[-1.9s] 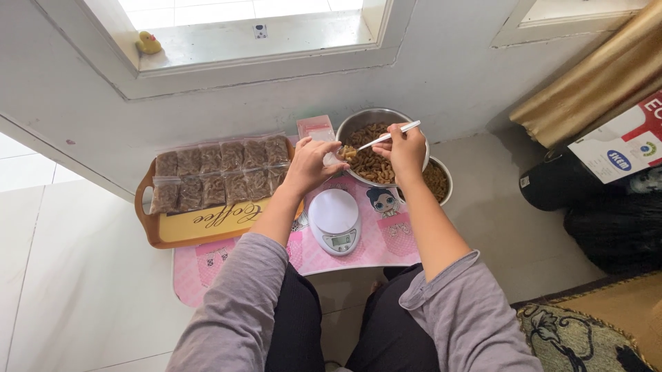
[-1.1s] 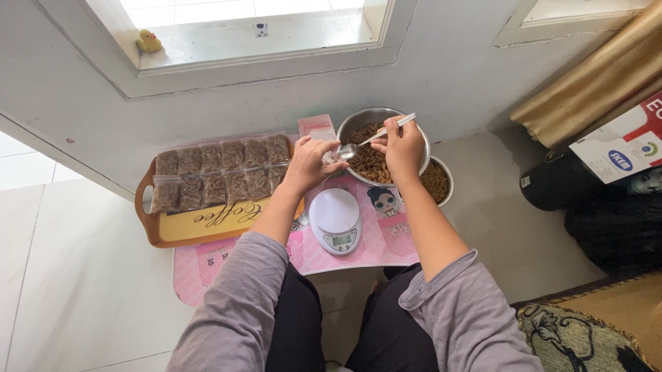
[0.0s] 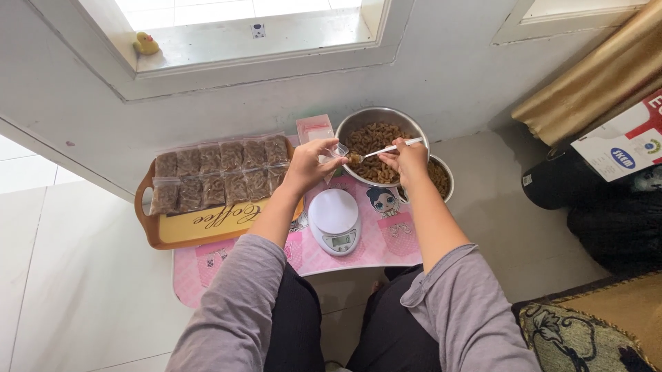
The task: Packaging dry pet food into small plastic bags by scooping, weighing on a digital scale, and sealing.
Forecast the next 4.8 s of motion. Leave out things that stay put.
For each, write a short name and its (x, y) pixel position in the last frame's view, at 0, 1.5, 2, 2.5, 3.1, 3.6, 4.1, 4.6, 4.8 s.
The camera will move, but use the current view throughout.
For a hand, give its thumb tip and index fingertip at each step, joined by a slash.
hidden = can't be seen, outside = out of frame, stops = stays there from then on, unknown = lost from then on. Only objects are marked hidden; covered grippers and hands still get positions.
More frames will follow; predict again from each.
white-handled metal spoon: (385, 150) (377, 134) (391, 144) (385, 150) (392, 138) (381, 136) (379, 131) (391, 144) (386, 148)
left hand: (346, 160)/(338, 141) (347, 162)/(341, 142) (341, 150)/(331, 134) (345, 159)/(336, 140) (346, 161)/(338, 140) (348, 164)/(342, 143) (347, 164)/(342, 142) (337, 148)/(328, 133) (342, 153)/(333, 136)
right hand: (403, 137)/(396, 141) (396, 117)/(389, 122) (401, 131)/(396, 136) (402, 138)/(395, 141) (415, 127)/(407, 130) (398, 119)/(392, 124) (400, 113)/(392, 118) (395, 135)/(390, 139) (397, 137)/(391, 141)

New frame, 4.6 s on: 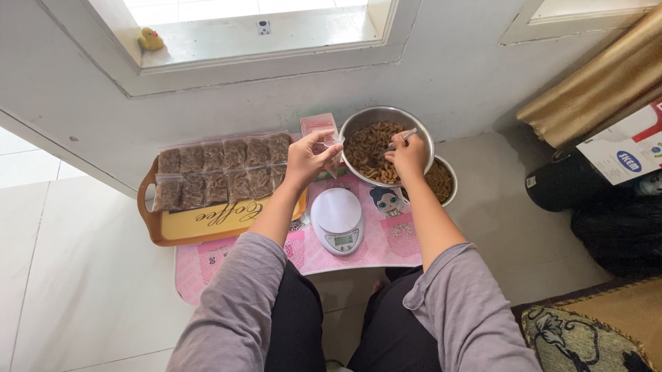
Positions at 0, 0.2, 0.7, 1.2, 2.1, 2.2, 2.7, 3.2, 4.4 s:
white-handled metal spoon: (395, 144) (390, 148) (391, 145) (399, 136) (380, 133) (381, 131) (367, 134) (375, 157) (429, 165)
small clear zip bag: (331, 153) (334, 156) (336, 157) (339, 157) (338, 158) (338, 159) (336, 157) (339, 182) (335, 210)
left hand: (341, 147)/(332, 132) (345, 152)/(336, 135) (349, 160)/(342, 140) (349, 162)/(343, 140) (351, 163)/(345, 141) (349, 163)/(344, 140) (349, 156)/(341, 131) (356, 184)/(354, 160) (335, 187)/(332, 175)
right hand: (399, 135)/(394, 139) (401, 137)/(395, 141) (410, 133)/(402, 136) (422, 124)/(414, 128) (400, 117)/(393, 122) (399, 116)/(392, 122) (378, 122)/(372, 126) (379, 143)/(377, 149) (446, 147)/(438, 153)

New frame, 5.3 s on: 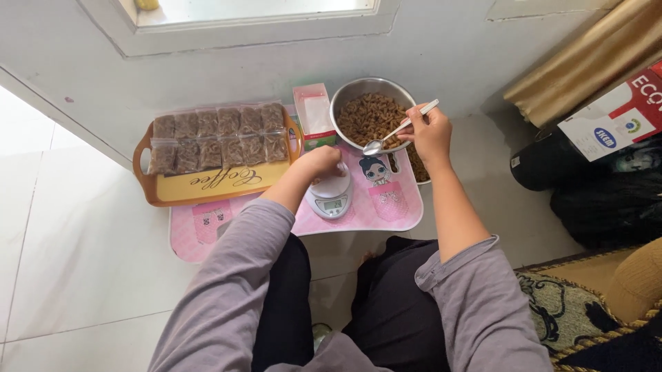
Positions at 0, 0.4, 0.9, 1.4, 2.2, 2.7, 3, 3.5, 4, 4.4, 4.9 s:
white-handled metal spoon: (400, 127) (374, 115) (361, 110) (369, 117) (415, 106) (409, 109) (413, 111) (410, 112) (367, 153) stops
small clear zip bag: (333, 172) (326, 156) (328, 133) (331, 132) (321, 146) (321, 173) (322, 174) (321, 175) (330, 178) (332, 174) (325, 171)
left hand: (342, 176)/(333, 162) (341, 154)/(342, 148) (333, 127)/(337, 119) (337, 121)/(342, 115) (338, 146)/(336, 132) (342, 177)/(334, 153) (327, 153)/(321, 143) (335, 169)/(325, 156) (340, 190)/(327, 157) (340, 184)/(330, 158) (333, 177)/(325, 158)
right hand: (415, 108)/(409, 114) (389, 100)/(382, 104) (371, 95)/(365, 101) (382, 104)/(378, 106) (429, 93)/(422, 99) (422, 95)/(416, 101) (427, 97)/(419, 103) (427, 97)/(419, 102) (366, 141)/(364, 145) (381, 146)/(376, 147) (387, 141)/(382, 143)

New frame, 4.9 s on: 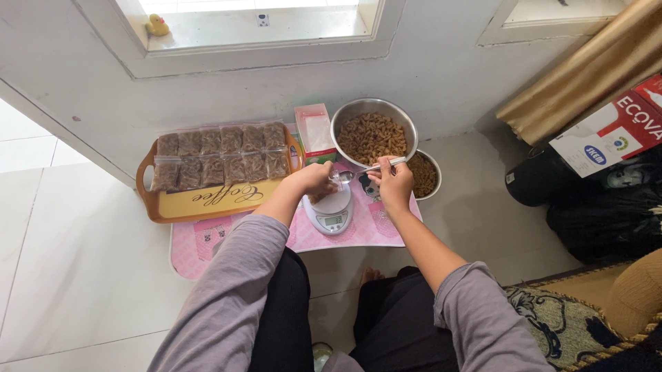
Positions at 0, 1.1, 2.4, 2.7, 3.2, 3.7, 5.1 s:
white-handled metal spoon: (370, 169) (377, 140) (426, 130) (424, 131) (384, 128) (358, 136) hidden
small clear zip bag: (326, 187) (328, 150) (321, 188) (321, 188) (324, 188) (328, 159) (331, 129)
left hand: (334, 193)/(326, 174) (341, 163)/(335, 142) (319, 168)/(316, 157) (326, 175)/(324, 166) (332, 178)/(331, 175) (324, 146)/(325, 148) (326, 118)/(328, 119)
right hand: (386, 158)/(382, 160) (397, 128)/(390, 131) (443, 119)/(435, 122) (438, 119)/(431, 123) (375, 123)/(377, 129) (356, 143)/(358, 134) (333, 116)/(338, 127)

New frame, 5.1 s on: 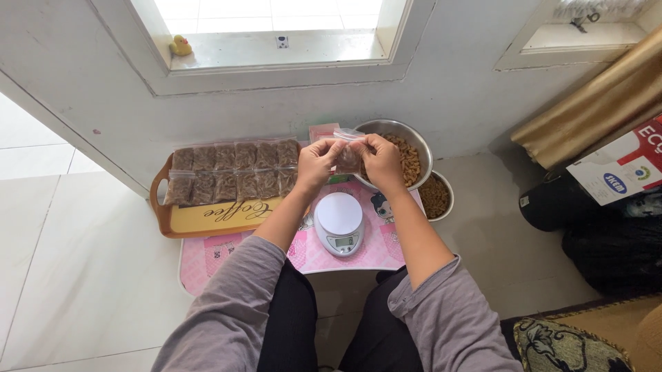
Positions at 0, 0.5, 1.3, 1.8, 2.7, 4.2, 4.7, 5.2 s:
small clear zip bag: (348, 153) (348, 153) (348, 158) (348, 155) (352, 161) (353, 165) (355, 169) (352, 171)
left hand: (342, 141)/(344, 142) (344, 140)/(347, 144) (348, 149)/(348, 151) (350, 147)/(351, 151) (356, 153)/(355, 156) (357, 159)/(358, 161) stops
right hand: (349, 139)/(354, 150) (351, 138)/(353, 148) (349, 142)/(351, 148) (345, 146)/(348, 147) (350, 144)/(351, 144) (353, 150)/(358, 145) (350, 152)/(354, 150) (344, 152)/(347, 150)

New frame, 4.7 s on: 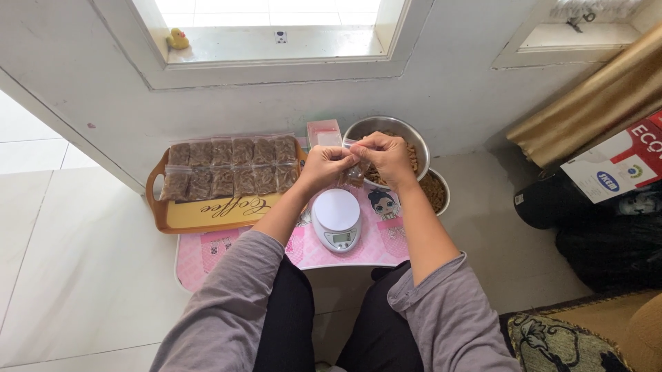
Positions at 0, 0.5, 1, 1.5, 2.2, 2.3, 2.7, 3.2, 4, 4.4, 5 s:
small clear zip bag: (354, 165) (350, 167) (352, 168) (349, 159) (342, 203) stops
left hand: (359, 160)/(358, 162) (357, 160)/(356, 160) (358, 161)/(357, 163) (350, 153)/(351, 154) (341, 192)/(341, 188) (340, 193)/(340, 189) (327, 180)/(327, 173) (328, 181)/(326, 175) (329, 185)/(328, 182) stops
right hand: (348, 148)/(353, 146) (343, 148)/(346, 146) (343, 148)/(347, 148) (351, 145)/(353, 140) (354, 197)/(350, 196) (350, 199)/(347, 202) (369, 205)/(367, 204) (365, 206)/(364, 205) stops

